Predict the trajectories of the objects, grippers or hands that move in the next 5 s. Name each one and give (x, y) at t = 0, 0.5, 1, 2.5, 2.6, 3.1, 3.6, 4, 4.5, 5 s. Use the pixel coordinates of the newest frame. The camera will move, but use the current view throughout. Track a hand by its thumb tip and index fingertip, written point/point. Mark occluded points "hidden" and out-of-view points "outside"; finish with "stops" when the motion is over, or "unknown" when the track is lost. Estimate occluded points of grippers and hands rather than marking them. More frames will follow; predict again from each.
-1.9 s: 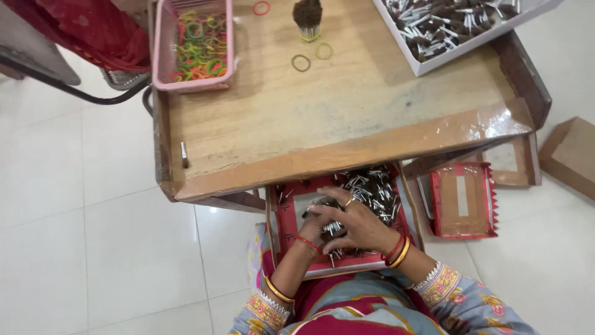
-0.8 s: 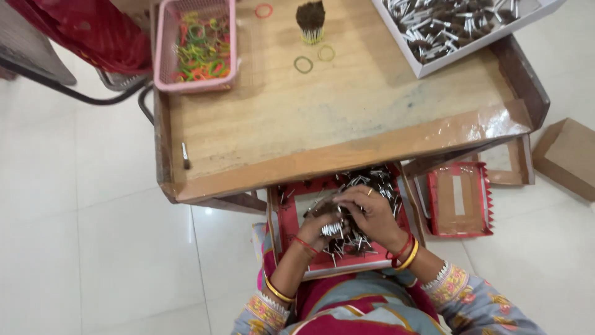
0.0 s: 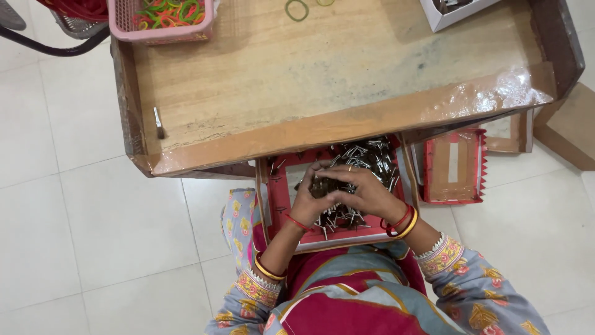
left hand: (336, 196)/(327, 163) (334, 188)/(326, 163) (311, 165)/(310, 163) (337, 191)/(317, 152) (335, 186)/(311, 152) (322, 177)/(325, 167) (337, 196)/(321, 158) (345, 191)/(317, 151) (343, 188)/(316, 151) (348, 195)/(329, 155)
right hand: (331, 198)/(320, 173) (335, 182)/(331, 172) (325, 199)/(324, 191) (326, 196)/(316, 182) (329, 203)/(316, 199) (335, 187)/(327, 179) (319, 211)/(311, 185) (333, 199)/(319, 189) (330, 201)/(320, 196) (336, 199)/(327, 195)

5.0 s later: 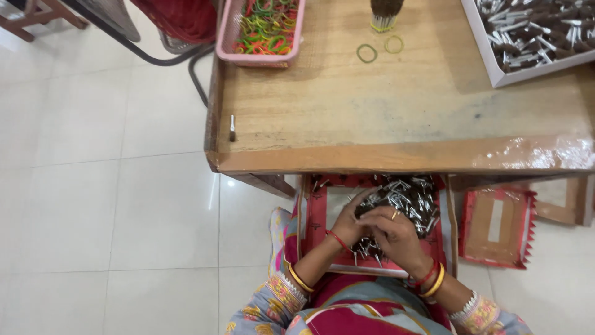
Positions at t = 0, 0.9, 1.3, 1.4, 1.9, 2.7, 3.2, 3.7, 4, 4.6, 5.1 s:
bundle of brown brush heads: (365, 212) (359, 218) (360, 224) (357, 220) (359, 232) (356, 216) (351, 237) (328, 220) (337, 219) (340, 223) (343, 225)
left hand: (380, 227)/(368, 186) (376, 230)/(377, 205) (372, 226)/(373, 202) (367, 219)/(369, 203) (371, 235)/(376, 209) (368, 226)/(355, 190) (358, 234)/(359, 216) (334, 214)/(331, 208) (345, 212)/(337, 203) (344, 216)/(341, 201) (346, 221)/(346, 206)
right hand: (370, 227)/(362, 221) (373, 223)/(366, 215) (376, 223)/(370, 218) (381, 223)/(377, 215) (361, 253)/(349, 212) (371, 219)/(370, 206) (343, 256)/(329, 209) (354, 200)/(353, 188) (350, 209)/(349, 206) (351, 208)/(350, 202) (330, 219)/(316, 194)

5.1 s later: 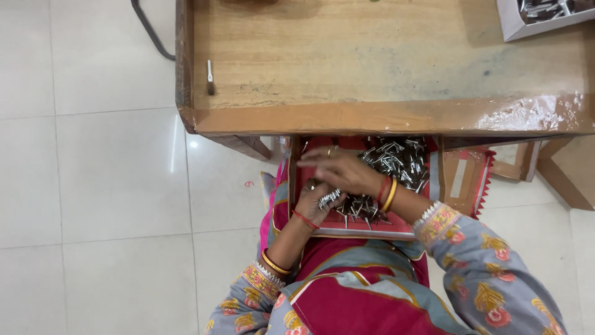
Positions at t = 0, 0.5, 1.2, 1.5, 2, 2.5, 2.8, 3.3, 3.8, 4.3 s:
bundle of brown brush heads: (324, 194) (316, 186) (323, 186) (327, 191) (325, 190) (328, 190) (334, 199) (314, 192) (308, 189) (305, 187)
left hand: (329, 189)/(327, 173) (322, 180)/(316, 172) (336, 186)/(326, 168) (333, 186)/(333, 171) (341, 192)/(333, 167) (332, 183)/(331, 171) (339, 191)/(341, 174) (322, 185)/(318, 179) (312, 182)/(310, 175) (311, 179)/(306, 174)
right hand: (315, 189)/(299, 162) (327, 173)/(323, 164) (335, 185)/(332, 172) (345, 177)/(339, 166) (344, 185)/(338, 176) (347, 190)/(343, 177) (330, 221)/(323, 160) (331, 158)/(336, 137) (323, 168)/(312, 158) (319, 170)/(310, 150)

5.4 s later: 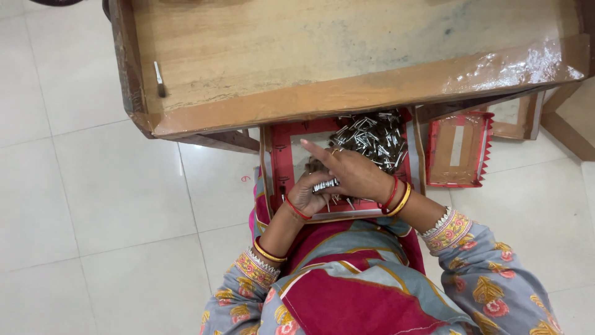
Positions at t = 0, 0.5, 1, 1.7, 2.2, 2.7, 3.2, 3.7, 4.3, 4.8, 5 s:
bundle of brown brush heads: (322, 178) (322, 178) (321, 179) (316, 170) (327, 154) (358, 151) (374, 148) (397, 120) (370, 92) (324, 14) (300, 17)
yellow rubber band: hidden hidden hidden outside outside outside outside (355, 43) (403, 89) (311, 34) (313, 37)
left hand: (331, 173)/(337, 157) (330, 180)/(335, 156) (330, 178)/(335, 159) (328, 172)/(335, 161) (346, 169)/(294, 116) (341, 127)/(353, 128) outside (340, 55)/(348, 23) (377, 123)/(397, 53) (286, 34)/outside (261, 8)/outside
right hand: (326, 194)/(305, 140) (324, 205)/(303, 140) (324, 207)/(295, 144) (318, 192)/(293, 141) (311, 167)/(320, 152) (349, 140)/(353, 136) (377, 121)/(370, 130) (404, 83)/(390, 95) (370, 47)/(350, 56) outside (280, 18)/(295, 2)

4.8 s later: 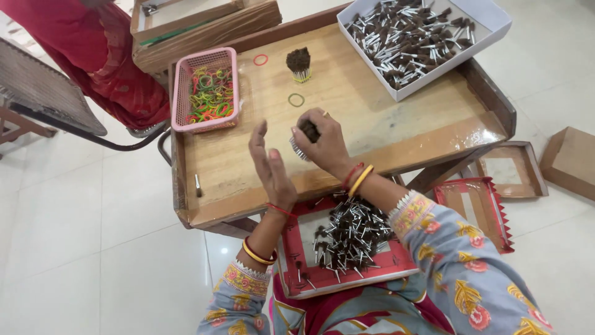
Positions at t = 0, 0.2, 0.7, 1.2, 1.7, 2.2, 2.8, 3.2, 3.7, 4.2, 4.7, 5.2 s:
bundle of brown brush heads: (305, 139) (293, 142) (316, 148) (305, 148) stops
yellow rubber band: (298, 150) (300, 151) (305, 156) (310, 159) stops
handful of loose brush heads: hidden hidden hidden (345, 242) (345, 235) (336, 246) (334, 247) (330, 237) (329, 245) (332, 239) (330, 245) (332, 246)
left hand: (278, 152)/(267, 122) (268, 141)/(254, 120) (324, 148)/(317, 141) (355, 241)/(326, 205) (345, 247)/(340, 225) (328, 228)/(340, 226) (339, 265)/(340, 250) (342, 244)/(342, 239) (345, 251)/(345, 236) (341, 256)/(323, 216) (344, 247)/(345, 235) (345, 258)/(324, 218)
right hand: (295, 128)/(301, 125) (282, 143)/(291, 134) (329, 279)/(331, 267) (343, 304)/(339, 301) (345, 237)/(340, 215) (341, 248)/(330, 231) (345, 229)/(339, 212) (347, 239)/(339, 232) (334, 270)/(320, 227) (333, 247)/(326, 239) (331, 267)/(320, 231) (337, 250)/(328, 240)

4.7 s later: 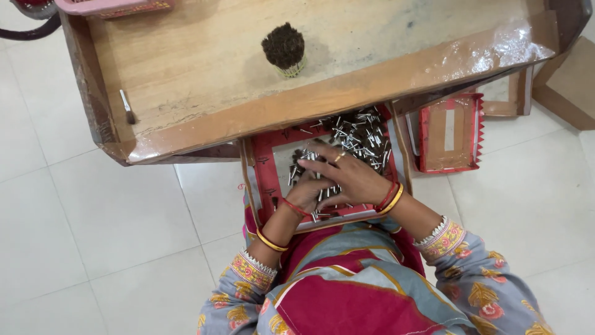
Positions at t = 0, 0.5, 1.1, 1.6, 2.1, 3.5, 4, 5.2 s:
handful of loose brush heads: (315, 173) (318, 173) (300, 161) (319, 168) (317, 174) hidden (330, 162) (321, 174)
left hand: (330, 171)/(330, 156) (331, 184)/(308, 139) (306, 162)/(300, 140) (317, 183)/(319, 165) (322, 166)/(325, 155) (345, 128)/(353, 107) (336, 172)/(331, 154) (335, 181)/(323, 149)
right hand: (318, 202)/(305, 163) (324, 180)/(314, 170) (327, 170)/(326, 126) (324, 171)/(314, 155) (317, 201)/(305, 162) outside/(548, 321) (338, 177)/(330, 153) (318, 197)/(301, 163)

